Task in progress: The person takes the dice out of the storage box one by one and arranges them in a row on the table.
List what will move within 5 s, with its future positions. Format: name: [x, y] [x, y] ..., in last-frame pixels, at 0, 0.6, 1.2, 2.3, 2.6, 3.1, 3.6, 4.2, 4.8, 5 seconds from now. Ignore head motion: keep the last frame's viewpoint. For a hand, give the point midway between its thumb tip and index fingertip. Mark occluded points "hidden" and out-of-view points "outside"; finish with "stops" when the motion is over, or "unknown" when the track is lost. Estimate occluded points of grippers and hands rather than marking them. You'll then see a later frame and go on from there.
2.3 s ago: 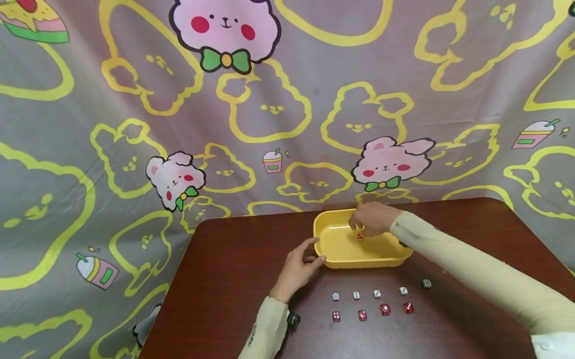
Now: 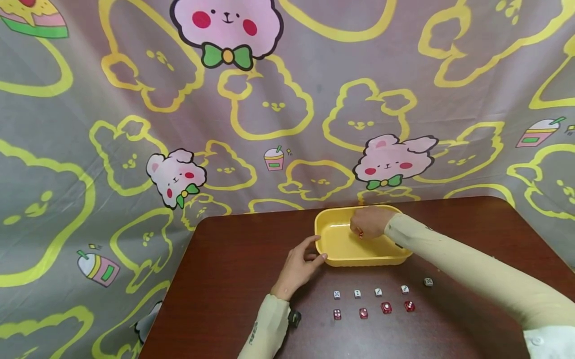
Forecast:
red die with white pips: [359, 232] [361, 231] [368, 229] [381, 240] [386, 245] [395, 253] [402, 261] [413, 275] [420, 286] [422, 290]
right hand: [363, 236] [363, 236] [370, 235] [386, 245] [388, 250] [398, 260] [403, 268] [417, 279] [423, 290] [425, 295]

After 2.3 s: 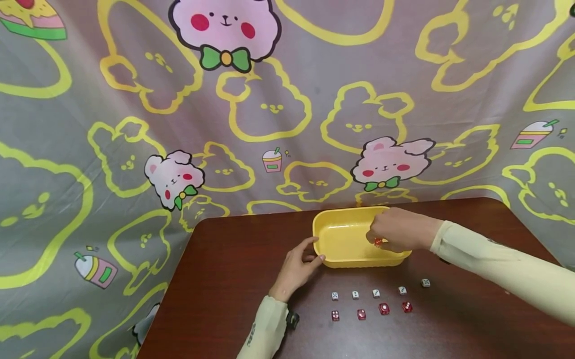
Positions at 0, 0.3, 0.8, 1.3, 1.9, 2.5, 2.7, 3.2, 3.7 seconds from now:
red die with white pips: [378, 241] [383, 246] [393, 254] [399, 262] [410, 276] [417, 286] [419, 291] [422, 299] [422, 303]
right hand: [383, 246] [385, 251] [396, 261] [401, 269] [414, 280] [421, 290] [422, 295] [424, 303] [424, 305]

